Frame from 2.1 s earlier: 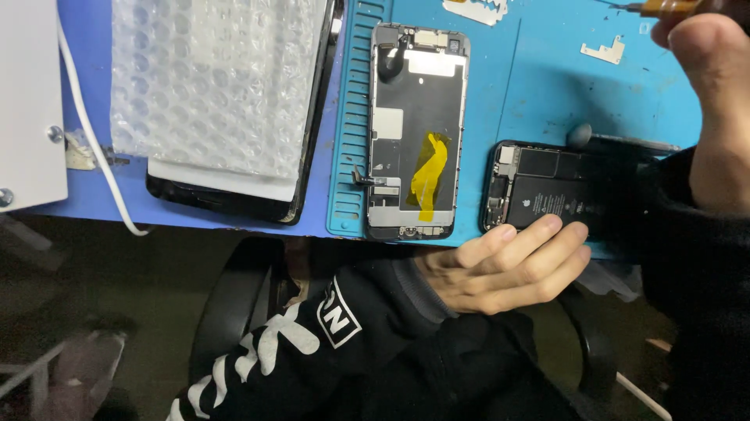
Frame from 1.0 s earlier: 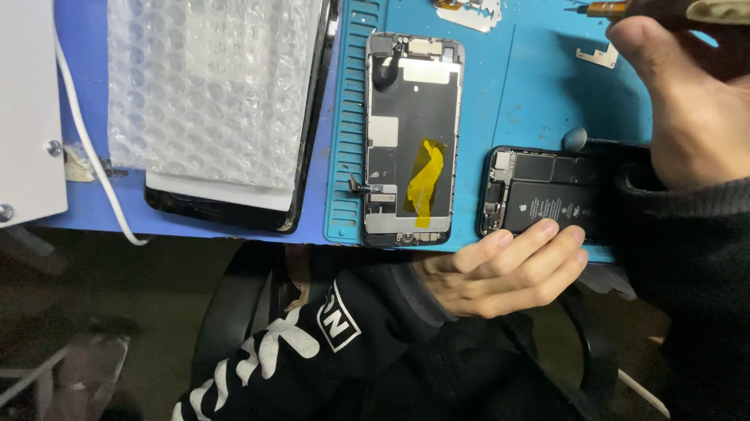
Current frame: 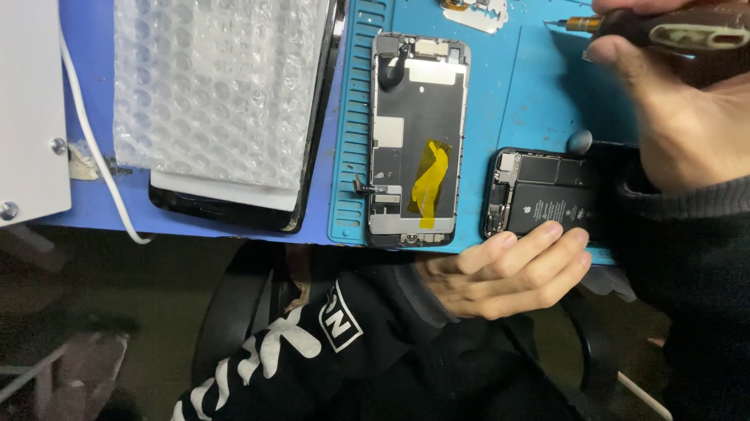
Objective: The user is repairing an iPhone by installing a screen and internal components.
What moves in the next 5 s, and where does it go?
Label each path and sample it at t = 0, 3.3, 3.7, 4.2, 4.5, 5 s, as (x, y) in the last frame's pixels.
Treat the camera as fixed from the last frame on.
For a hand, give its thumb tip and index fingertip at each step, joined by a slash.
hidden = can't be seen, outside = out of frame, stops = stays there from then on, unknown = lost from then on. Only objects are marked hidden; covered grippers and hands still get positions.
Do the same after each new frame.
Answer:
brown-handled screwdriver with gold collar: (668, 28) hidden hidden (712, 227) hidden hidden
slim gray metal screwdriver: (609, 147) (609, 147) (609, 143) (682, 163) (649, 182) (631, 172)
left hand: (542, 275)/(575, 254) (553, 282)/(582, 255) (543, 279)/(577, 256) (541, 275)/(574, 256) (523, 269)/(550, 254) (524, 273)/(539, 256)

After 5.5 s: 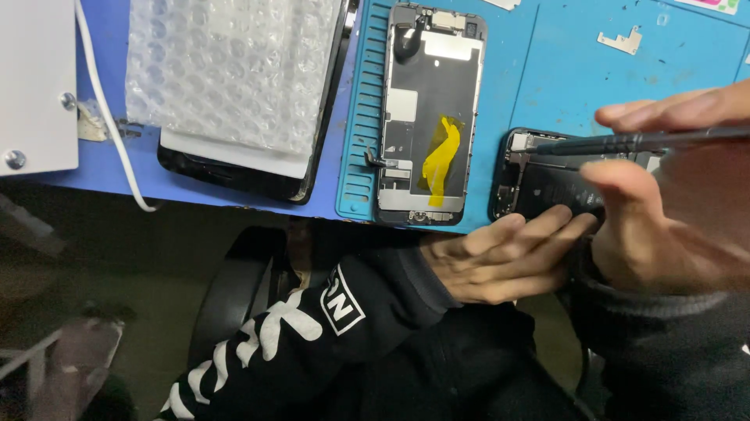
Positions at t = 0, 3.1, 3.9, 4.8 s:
brown-handled screwdriver with gold collar: (731, 225) (731, 225) (731, 225) (671, 209)
slim gray metal screwdriver: (645, 141) (647, 132) (611, 130) (611, 130)
left hand: (535, 257)/(549, 244) (541, 260)/(582, 241) (541, 264)/(584, 248) (546, 266)/(583, 248)
right hand: (622, 144)/(654, 131) (738, 181)/(722, 132) unknown

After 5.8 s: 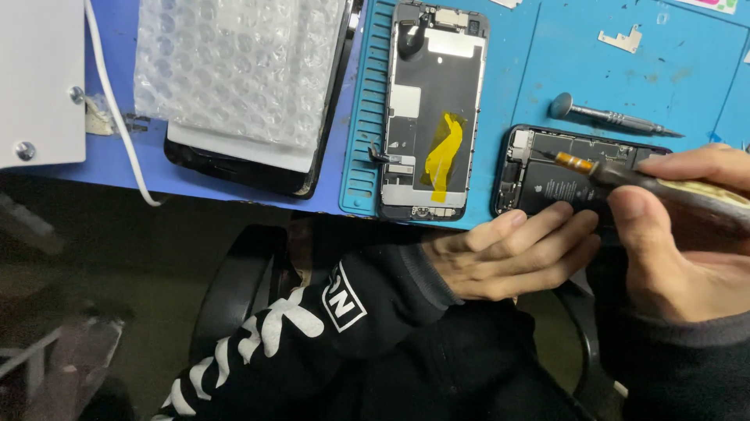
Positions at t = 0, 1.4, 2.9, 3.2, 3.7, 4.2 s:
brown-handled screwdriver with gold collar: (662, 191) outside outside outside (681, 5) hidden
right hand: (621, 205)/(650, 197) (636, 33)/(645, 30) outside outside outside/(633, 38) (731, 44)/(671, 60)

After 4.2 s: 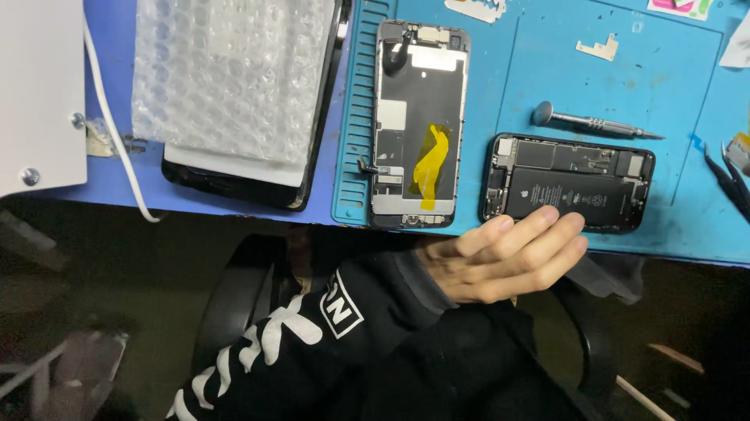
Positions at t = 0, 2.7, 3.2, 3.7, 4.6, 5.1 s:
black curved tweezers: (731, 187) (731, 187) (731, 187) (731, 187) (731, 187) (734, 203)
left hand: (534, 255)/(573, 240) (547, 258)/(578, 238) (551, 257)/(581, 235) (549, 260)/(592, 244) stops

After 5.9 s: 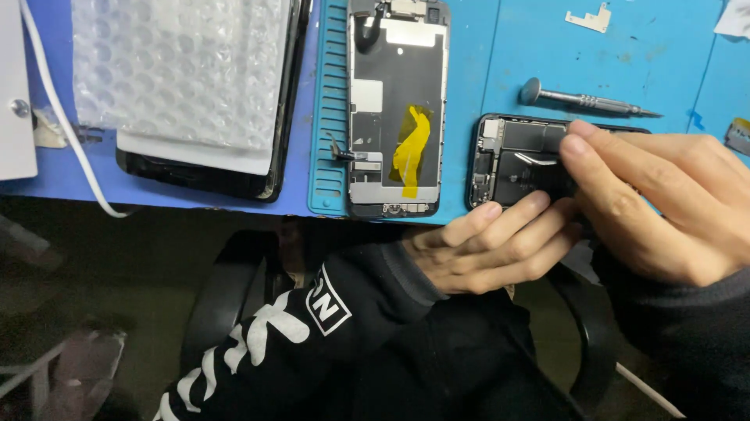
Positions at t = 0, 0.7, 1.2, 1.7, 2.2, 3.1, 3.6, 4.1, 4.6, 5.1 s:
black curved tweezers: (560, 163) (545, 160) (543, 159) (540, 166) (536, 164) (534, 163) (536, 159) (547, 152) (541, 149) (544, 146)
small silver metal bracket: (490, 145) (490, 145) (490, 145) (490, 145) (495, 144) (494, 146) (496, 141) (497, 136) (499, 138) (504, 134)
right hand: (588, 167)/(570, 140) (582, 169)/(550, 137) (576, 170)/(545, 138) (577, 173)/(543, 142) (578, 172)/(538, 144) (580, 174)/(536, 141) (583, 175)/(538, 138) (587, 159)/(553, 130) stops

